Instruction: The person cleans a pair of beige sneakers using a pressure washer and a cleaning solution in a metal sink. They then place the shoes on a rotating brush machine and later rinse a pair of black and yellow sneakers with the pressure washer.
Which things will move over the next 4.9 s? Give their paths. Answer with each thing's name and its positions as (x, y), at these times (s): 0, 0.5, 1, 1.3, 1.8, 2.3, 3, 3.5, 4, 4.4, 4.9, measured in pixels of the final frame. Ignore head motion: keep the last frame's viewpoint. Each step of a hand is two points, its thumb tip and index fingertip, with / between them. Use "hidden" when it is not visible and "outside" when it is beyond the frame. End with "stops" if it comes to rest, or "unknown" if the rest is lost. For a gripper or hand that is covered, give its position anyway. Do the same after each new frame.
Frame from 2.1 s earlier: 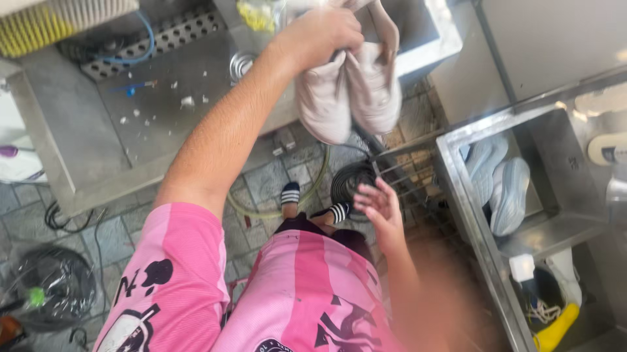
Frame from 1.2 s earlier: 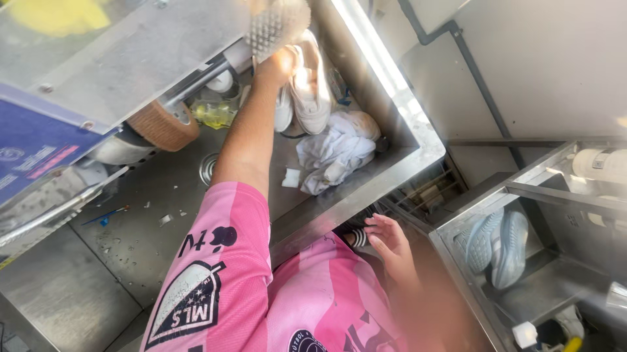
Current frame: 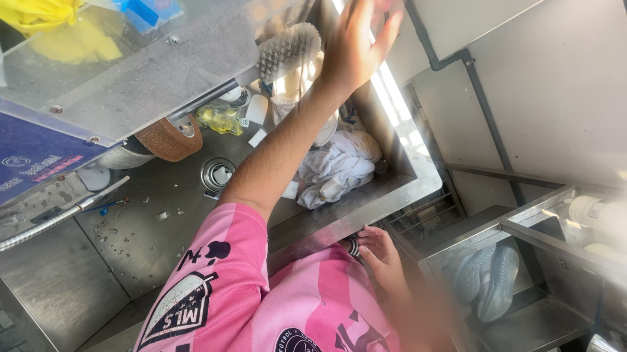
right hand: (362, 251)/(363, 235) (366, 255)/(369, 238) (369, 256)/(374, 240) (366, 257)/(370, 243) (356, 262)/(360, 250) (353, 265)/(355, 253) (353, 268)/(355, 257) (351, 271)/(354, 259) stops

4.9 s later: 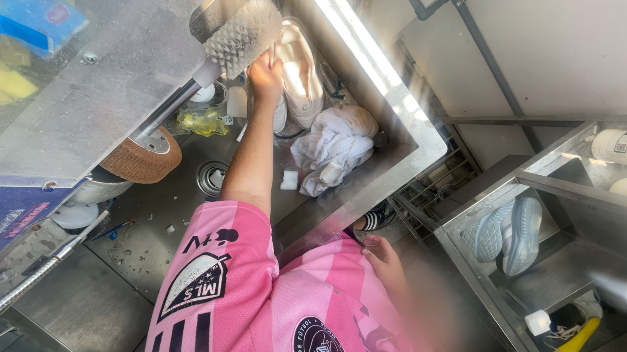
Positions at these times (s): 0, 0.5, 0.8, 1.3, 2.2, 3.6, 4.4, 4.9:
pair of beige sneakers: (290, 77) (289, 77) (286, 76) (286, 76) (281, 68) (284, 70) hidden hidden
left hand: (277, 62)/(273, 54) (286, 68)/(270, 55) (273, 87)/(263, 70) (266, 34)/(252, 24) (271, 43)/(261, 24) (272, 70)/(269, 64) (533, 318)/(535, 312) (570, 331)/(608, 315)
right hand: (365, 252)/(366, 239) (366, 251)/(367, 238) (371, 251)/(372, 239) (371, 257)/(373, 245) (366, 176)/(357, 154) (437, 197)/(402, 166) outside outside

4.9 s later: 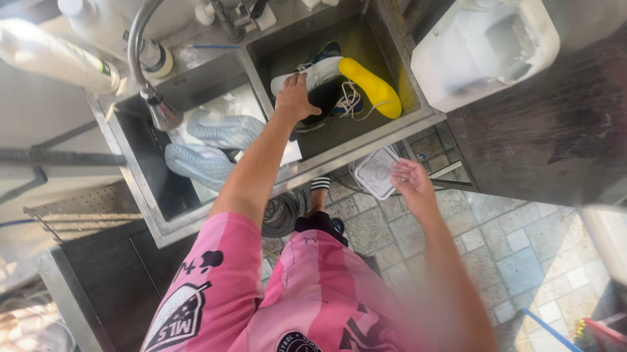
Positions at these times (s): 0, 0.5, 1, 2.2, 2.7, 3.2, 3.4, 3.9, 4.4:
bunch of insoles and laces: (338, 88) (346, 89) (347, 113) (377, 63) (429, 120) (574, 259) outside outside (598, 99)
black insole with green edge: (323, 100) (327, 123) (336, 135) (374, 65) (420, 125) (551, 255) outside outside (587, 97)
left hand: (320, 114)/(304, 73) (326, 116)/(311, 85) (333, 130)/(323, 120) (367, 100)/(353, 67) (425, 160)/(414, 131) (557, 301)/(546, 266) outside/(626, 303) outside outside/(598, 116)
right hand: (394, 180)/(399, 161) (377, 116)/(393, 88) (370, 115)/(375, 100) (368, 87)/(370, 80) (416, 152)/(422, 140) (540, 283)/(548, 273) (610, 320)/(617, 311) outside (611, 110)/(600, 97)

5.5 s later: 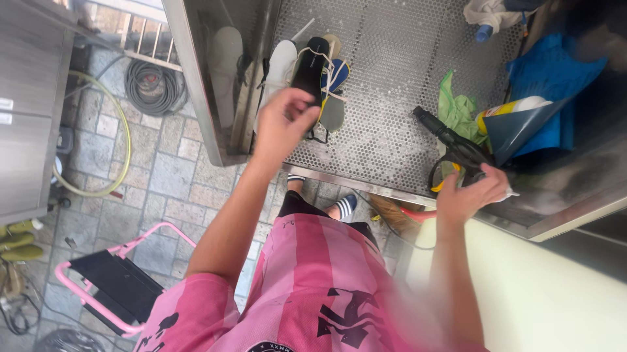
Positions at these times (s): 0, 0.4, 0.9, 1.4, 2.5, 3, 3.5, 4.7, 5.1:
grey insole: (333, 106) (333, 106) (333, 106) (327, 111) (395, 85) stops
black pressure washer gun: (458, 149) (458, 149) (458, 147) (440, 154) (440, 201) (427, 184) (415, 151) (425, 135) (425, 118)
left hand: (316, 116)/(307, 104) (216, 290)/(269, 308) (311, 232)/(368, 229) (337, 119)/(332, 114) (383, 147)/(391, 124) (378, 168)/(392, 135) (373, 168)/(392, 135) (380, 166)/(381, 148) (376, 164)/(381, 147)
right hand: (455, 175)/(482, 167) (451, 181)/(483, 175) (454, 181)/(464, 175) (434, 188)/(453, 184) (425, 221)/(427, 212) (412, 197)/(413, 198) (400, 164)/(401, 169) (413, 149)/(415, 153) (411, 132)/(412, 136)

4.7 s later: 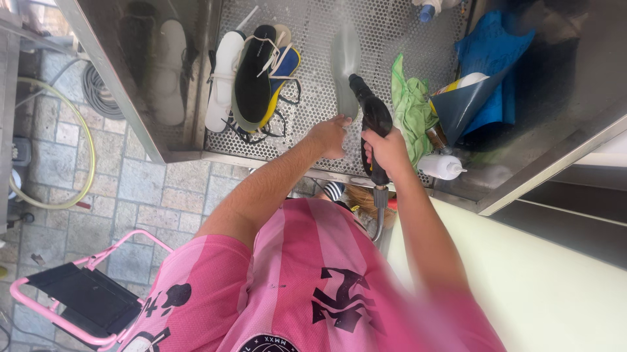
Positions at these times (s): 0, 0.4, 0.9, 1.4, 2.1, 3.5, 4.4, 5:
grey insole: (346, 73) (343, 69) (341, 69) (340, 66) (344, 66) (351, 90) stops
black pressure washer gun: (374, 117) (372, 100) (370, 103) (367, 102) (398, 136) (379, 128) (378, 110) (390, 131)
left hand: (339, 153)/(340, 135) (334, 151)/(340, 134) (331, 150)/(340, 132) (329, 152)/(339, 134) (338, 114)/(358, 100) (339, 144)/(352, 125) (336, 146)/(352, 126) (333, 150)/(352, 126)
right hand: (363, 132)/(366, 136) (359, 115)/(361, 119) (358, 120)/(361, 124) (354, 120)/(357, 122) (381, 159)/(382, 151) (367, 145)/(368, 145) (365, 132)/(365, 130) (375, 152)/(376, 145)

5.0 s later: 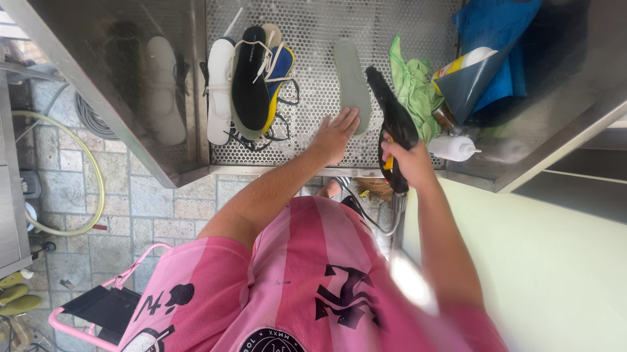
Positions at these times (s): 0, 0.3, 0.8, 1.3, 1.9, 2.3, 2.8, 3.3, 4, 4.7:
grey insole: (352, 85) (352, 86) (384, 88) stops
black insole with green edge: (251, 79) (251, 79) (251, 79) (248, 69) (322, 115) (368, 143) (344, 108) (337, 85) (332, 81) (358, 53)
black pressure washer gun: (397, 122) (401, 152) (406, 155) (390, 141) (399, 150) (405, 157) (402, 158) (378, 141) (363, 124) (405, 155)
left hand: (339, 146)/(356, 118) (350, 141)/(352, 111) (322, 113)/(317, 95) (246, 105)/(233, 86) (326, 107)/(321, 95) (370, 160)/(362, 148) (342, 106)/(339, 89) (330, 134)/(335, 115) (333, 135)/(336, 119) (347, 66)/(339, 57)
right hand: (384, 145)/(384, 138) (390, 174)/(390, 163) (394, 178)/(395, 167) (380, 158)/(381, 153) (387, 169)/(389, 161) (393, 175)/(394, 168) (391, 178)/(392, 171) (369, 157)/(370, 160) (354, 142)/(355, 142) (389, 176)/(390, 164)

